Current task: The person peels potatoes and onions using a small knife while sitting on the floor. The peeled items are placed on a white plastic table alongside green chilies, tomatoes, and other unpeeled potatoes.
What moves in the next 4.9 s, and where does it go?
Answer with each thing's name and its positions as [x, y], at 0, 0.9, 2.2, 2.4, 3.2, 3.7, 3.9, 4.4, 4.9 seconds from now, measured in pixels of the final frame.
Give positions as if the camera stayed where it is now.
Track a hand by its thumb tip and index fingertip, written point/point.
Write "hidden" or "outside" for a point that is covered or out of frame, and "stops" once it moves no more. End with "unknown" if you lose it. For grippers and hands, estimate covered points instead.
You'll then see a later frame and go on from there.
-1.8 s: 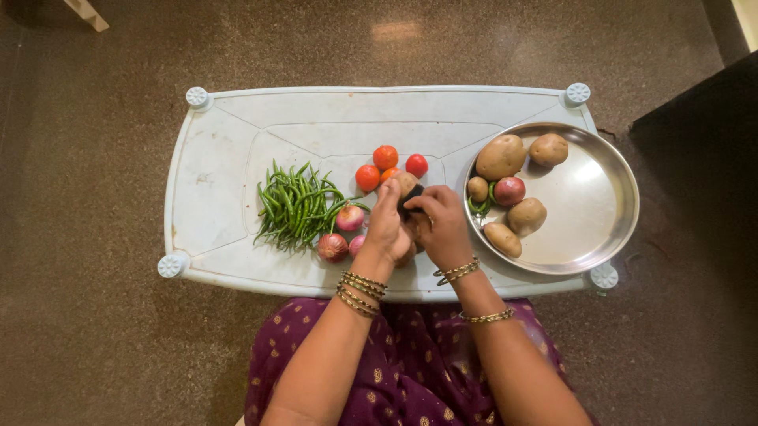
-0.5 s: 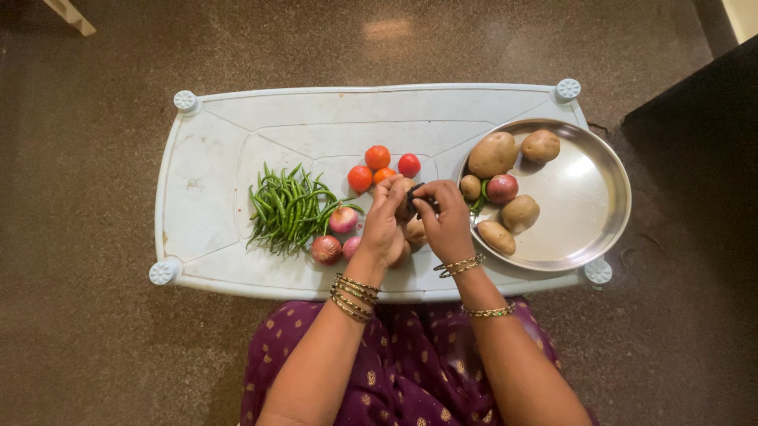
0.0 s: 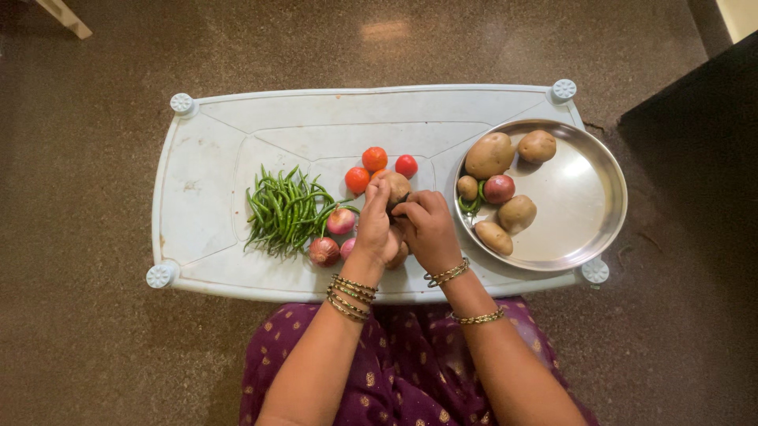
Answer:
brown potato: [394, 192] [405, 201] [414, 201] [411, 199] [395, 190] [399, 192] [400, 189] [418, 203] [398, 191]
small black scrubbing pad: [400, 209] [423, 198] [426, 189] [430, 195] [406, 196] [414, 200] [419, 197] [431, 194] [393, 205]
left hand: [380, 181]/[389, 172] [392, 181]/[401, 188] [424, 199]/[420, 189] [405, 186]/[408, 182] [373, 176]/[395, 176] [386, 180]/[392, 175] [389, 179]/[398, 174] [417, 191]/[423, 182] [370, 176]/[398, 172]
right hand: [399, 218]/[398, 211] [426, 191]/[422, 183] [436, 183]/[426, 182] [431, 187]/[425, 184] [407, 206]/[403, 197] [417, 199]/[416, 192] [423, 195]/[421, 189] [436, 186]/[431, 180] [394, 222]/[388, 210]

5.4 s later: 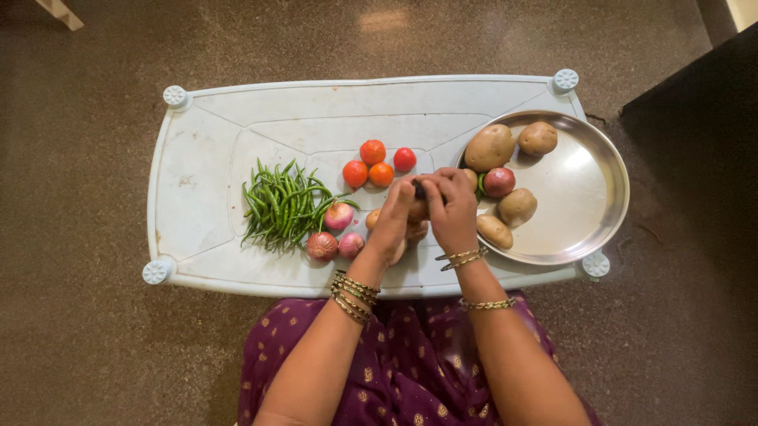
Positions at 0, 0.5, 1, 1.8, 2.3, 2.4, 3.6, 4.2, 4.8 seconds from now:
brown potato: [415, 201] [407, 196] [394, 190] [417, 199] [396, 190] [403, 197] [397, 188] [424, 203] [407, 198]
small black scrubbing pad: [419, 189] [426, 190] [395, 197] [431, 183] [398, 198] [407, 193] [400, 198] [437, 187] [417, 190]
left hand: [402, 183]/[420, 182] [402, 183]/[407, 184] [374, 178]/[397, 177] [406, 185]/[421, 184] [379, 175]/[396, 167] [387, 178]/[404, 173] [379, 176]/[392, 170] [423, 196]/[424, 184] [399, 182]/[406, 176]
right hand: [426, 184]/[421, 179] [430, 185]/[427, 183] [399, 209]/[397, 206] [436, 185]/[431, 172] [399, 209]/[394, 199] [410, 201]/[405, 191] [403, 203]/[399, 196] [443, 183]/[436, 177] [419, 194]/[417, 187]

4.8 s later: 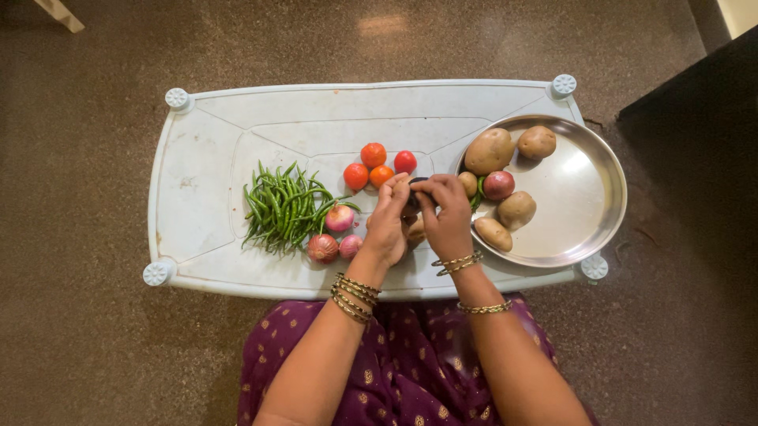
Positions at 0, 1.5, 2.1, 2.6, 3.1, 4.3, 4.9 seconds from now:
small black scrubbing pad: [417, 189] [435, 190] [405, 198] [422, 193] [426, 183] [430, 194] [415, 191]
left hand: [399, 182]/[405, 176] [406, 186]/[414, 178] [380, 178]/[390, 173] [389, 180]/[401, 177] [413, 191]/[419, 183] [414, 189]/[417, 185] [395, 184]/[405, 179]
right hand: [419, 194]/[416, 187] [438, 182]/[431, 179] [410, 207]/[405, 201] [430, 194]/[425, 187] [435, 184]/[430, 179] [433, 187]/[427, 181] [419, 194]/[418, 186]

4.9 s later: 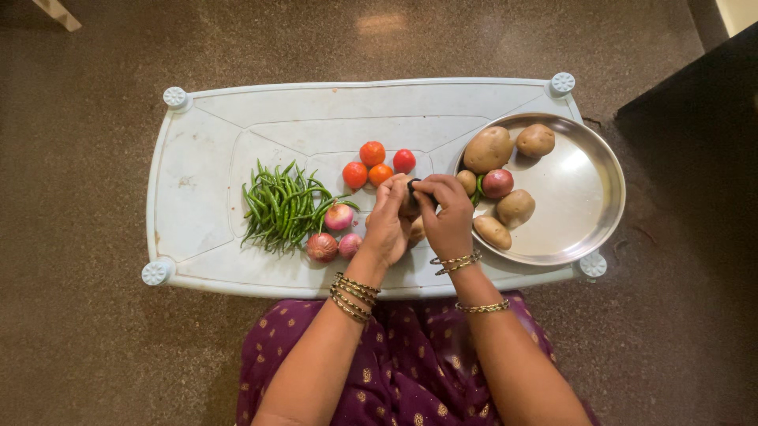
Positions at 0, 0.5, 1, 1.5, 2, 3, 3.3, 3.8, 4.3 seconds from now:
brown potato: [405, 195] [400, 193] [395, 188] [420, 203] [407, 197] [412, 202] [418, 202] [402, 196] [390, 189]
small black scrubbing pad: [415, 191] [405, 200] [394, 207] [432, 187] [417, 193] [419, 196] [430, 191] [413, 192] [393, 211]
left hand: [394, 184]/[404, 178] [388, 181]/[394, 176] [382, 175]/[391, 173] [430, 201]/[422, 182] [399, 182]/[405, 181] [406, 187]/[413, 179] [417, 192]/[419, 182] [396, 184]/[400, 173] [379, 177]/[383, 168]
right hand: [418, 193]/[417, 186] [407, 202]/[406, 193] [399, 212]/[394, 206] [440, 182]/[429, 179] [422, 191]/[418, 185] [424, 190]/[422, 185] [434, 182]/[432, 179] [411, 196]/[415, 191] [399, 217]/[397, 210]

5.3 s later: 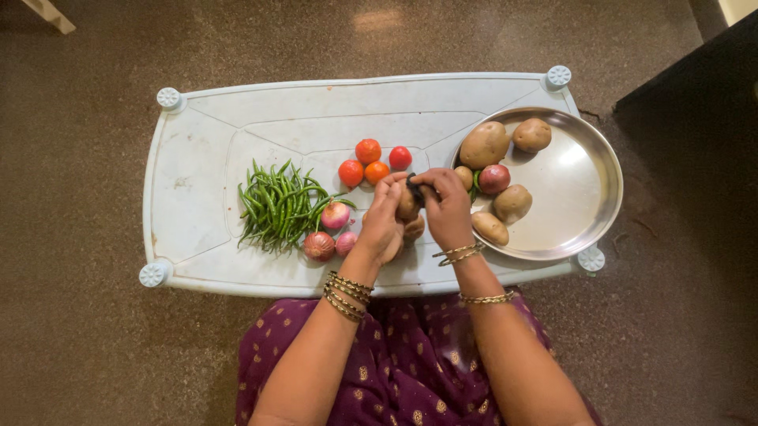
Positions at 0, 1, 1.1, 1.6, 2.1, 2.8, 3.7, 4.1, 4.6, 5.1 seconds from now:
brown potato: [405, 200] [408, 199] [410, 198] [402, 196] [384, 186] [388, 188] [402, 199] [414, 203] [401, 201] [398, 195]
small black scrubbing pad: [416, 189] [417, 185] [425, 187] [417, 189] [389, 199] [404, 189] [407, 194] [430, 192] [404, 188] [396, 193]
left hand: [394, 183]/[406, 177] [408, 187]/[408, 177] [420, 196]/[413, 180] [395, 183]/[400, 177] [372, 176]/[378, 167] [369, 175]/[380, 167] [389, 184]/[405, 175] [401, 185]/[416, 182] [385, 180]/[406, 179] [367, 180]/[397, 173]
right hand: [423, 188]/[417, 181] [420, 185]/[417, 179] [429, 181]/[423, 177] [422, 185]/[419, 179] [391, 212]/[387, 204] [404, 192]/[405, 186] [409, 195]/[409, 188] [436, 180]/[427, 182] [401, 203]/[399, 196] [391, 213]/[389, 206]

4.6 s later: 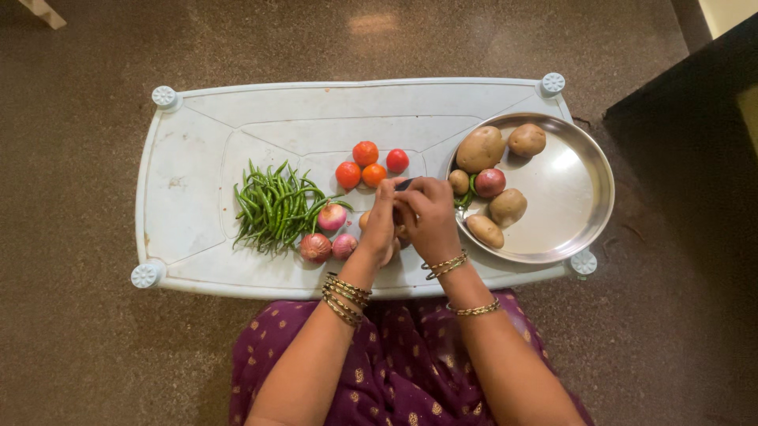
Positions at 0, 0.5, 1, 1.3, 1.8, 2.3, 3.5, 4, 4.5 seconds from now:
small black scrubbing pad: [403, 189] [395, 194] [416, 191] [414, 192] [413, 188] [390, 202] [393, 196] [396, 195] [419, 188]
left hand: [383, 181]/[404, 180] [366, 181]/[395, 175] [371, 186]/[398, 178] [373, 186]/[396, 179] [370, 184]/[396, 178] [361, 183]/[389, 176] [375, 180]/[387, 178] [376, 181]/[387, 178] [400, 187]/[407, 183]
right hand: [400, 204]/[398, 197] [390, 214]/[388, 206] [408, 194]/[416, 180] [402, 201]/[417, 181] [412, 195]/[415, 184] [389, 216]/[391, 208] [398, 206]/[396, 199] [400, 201]/[395, 192] [424, 187]/[417, 179]

